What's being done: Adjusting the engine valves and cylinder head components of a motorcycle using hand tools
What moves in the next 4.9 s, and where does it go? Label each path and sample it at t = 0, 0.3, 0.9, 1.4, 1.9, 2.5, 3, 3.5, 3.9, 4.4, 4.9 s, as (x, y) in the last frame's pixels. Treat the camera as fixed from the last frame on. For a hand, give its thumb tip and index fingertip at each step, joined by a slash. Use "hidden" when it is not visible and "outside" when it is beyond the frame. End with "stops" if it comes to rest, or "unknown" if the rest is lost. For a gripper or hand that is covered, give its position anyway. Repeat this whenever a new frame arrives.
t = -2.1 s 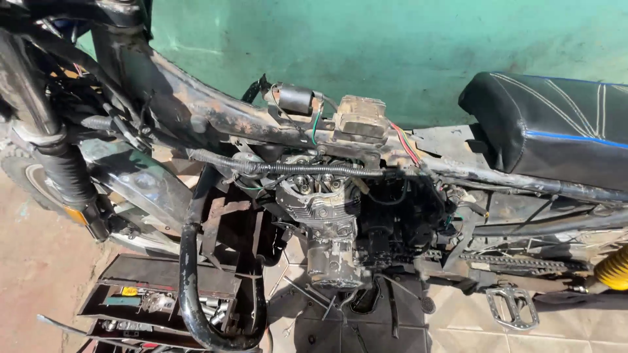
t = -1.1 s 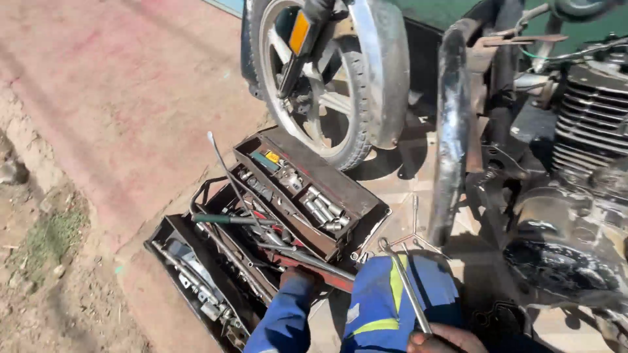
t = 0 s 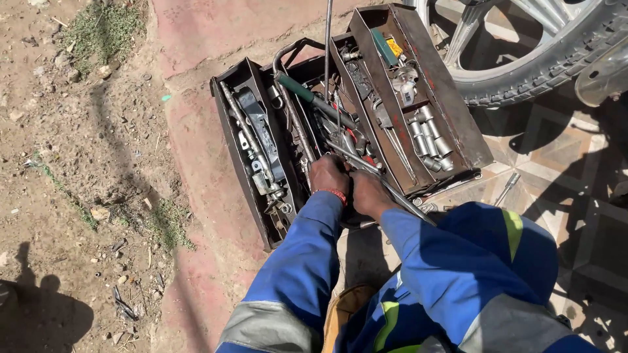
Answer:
three-way Y socket wrench: hidden (360, 170) (457, 124) hidden hidden hidden hidden hidden hidden hidden hidden
left hand: (342, 173)/(345, 172) (341, 157)/(342, 164) (376, 138)/(377, 155) unknown
right hand: (351, 187)/(345, 181) (362, 174)/(358, 183) (479, 104)/(454, 115) unknown

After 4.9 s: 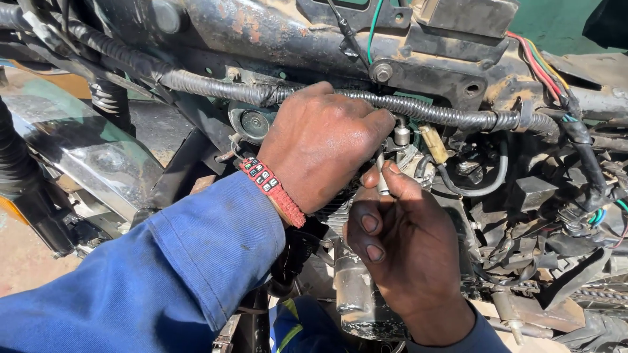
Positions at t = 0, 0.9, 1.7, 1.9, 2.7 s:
three-way Y socket wrench: (383, 155) (391, 147) (415, 142) (414, 147) (392, 130)
left hand: (369, 151)/(360, 142) (372, 132)/(372, 136) (355, 150)/(371, 140) (375, 148)/(377, 144) (403, 139)/(378, 155)
right hand: (393, 169)/(370, 186) (401, 166)/(382, 177) (468, 142)/(435, 173) (449, 146)/(430, 146) (430, 58)/(416, 31)

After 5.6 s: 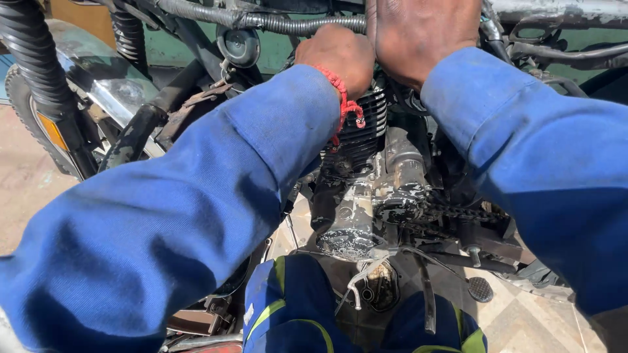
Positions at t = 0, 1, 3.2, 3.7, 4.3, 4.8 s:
three-way Y socket wrench: hidden (363, 47) hidden hidden (368, 45) (304, 56)
left hand: (350, 52)/(354, 66) (344, 47)/(337, 74) unknown

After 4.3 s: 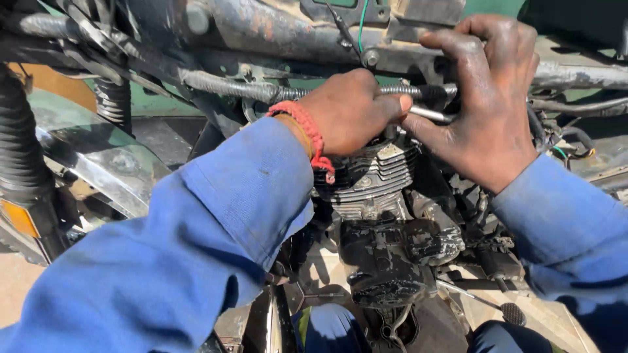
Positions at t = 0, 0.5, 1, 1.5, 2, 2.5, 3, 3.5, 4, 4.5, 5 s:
three-way Y socket wrench: (417, 110) (343, 119) (344, 113) (341, 118) (350, 121) (336, 116) (342, 114) (347, 113) (354, 111) (361, 109) hidden
left hand: (407, 100)/(372, 119) (332, 115)/(323, 133) (332, 122)/(329, 124) (312, 124)/(326, 124) (326, 127)/(334, 131) (324, 131)/(336, 132) (329, 131)/(333, 136) (338, 121)/(333, 139) (357, 105)/(338, 115) (354, 103)/(338, 122) (356, 120)/(340, 119)
right hand: (401, 99)/(431, 39) (359, 125)/(353, 125) (356, 120)/(355, 111) (353, 119)/(361, 138) (362, 123)/(373, 130) (341, 59)/(361, 22) (376, 42)/(379, 0) (387, 66)/(375, 16) (343, 41)/outside (374, 35)/(384, 14) (346, 49)/outside

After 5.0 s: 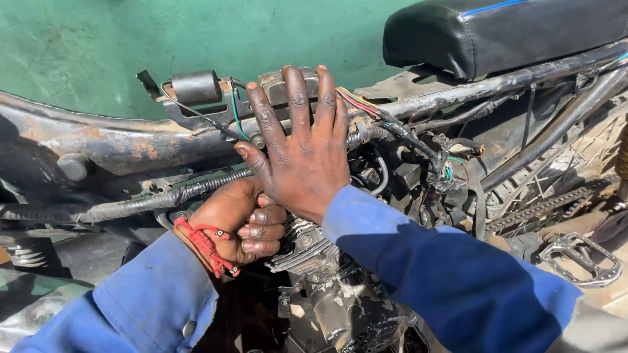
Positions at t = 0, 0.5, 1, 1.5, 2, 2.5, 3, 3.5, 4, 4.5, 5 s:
three-way Y socket wrench: hidden hidden hidden (295, 187) (295, 190) (276, 205) (264, 203) (265, 204) (262, 217) (266, 211) (275, 202)
left hand: (277, 194)/(260, 202) (275, 187)/(257, 207) (276, 187)/(267, 199) (276, 178)/(274, 204) (276, 185)/(283, 206) (270, 183)/(265, 225) (234, 215)/(235, 216) (236, 206)/(244, 197) (235, 224)/(240, 208) (235, 215)/(237, 217) (249, 227)/(241, 226)
right hand: (237, 146)/(252, 85) (232, 139)/(249, 102) (235, 159)/(264, 96) (283, 123)/(289, 73) (328, 190)/(326, 175) (298, 221)/(294, 210) (280, 223)/(284, 214) (294, 222)/(292, 201) (277, 230)/(282, 227) (282, 228)/(287, 228) (301, 209)/(303, 209)

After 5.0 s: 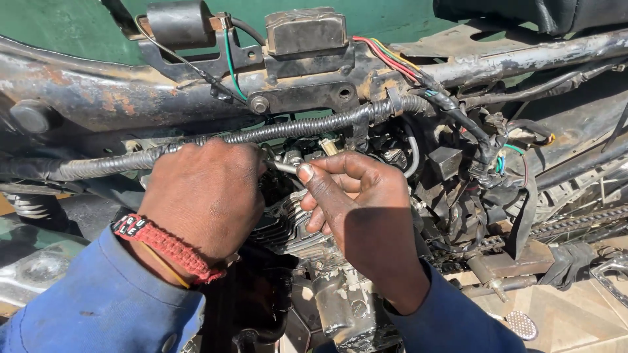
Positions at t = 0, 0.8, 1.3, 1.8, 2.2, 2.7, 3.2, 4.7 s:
three-way Y socket wrench: (277, 165) (270, 184) (266, 182) (319, 158) (272, 156) (235, 202) (244, 210) (210, 202)
left hand: (246, 191)/(238, 189) (237, 185)/(235, 185) (235, 192)/(239, 178) (291, 157)/(295, 166) (256, 135)/(245, 180) (228, 188)/(215, 192) (215, 193)/(220, 179) (187, 201)/(192, 195)
right hand: (304, 176)/(308, 176) (277, 200)/(289, 198) (268, 197)/(357, 122) (331, 162)/(341, 138) (401, 146)/(387, 139) (263, 214)/(250, 202) (254, 227)/(249, 208) (224, 227)/(223, 219)

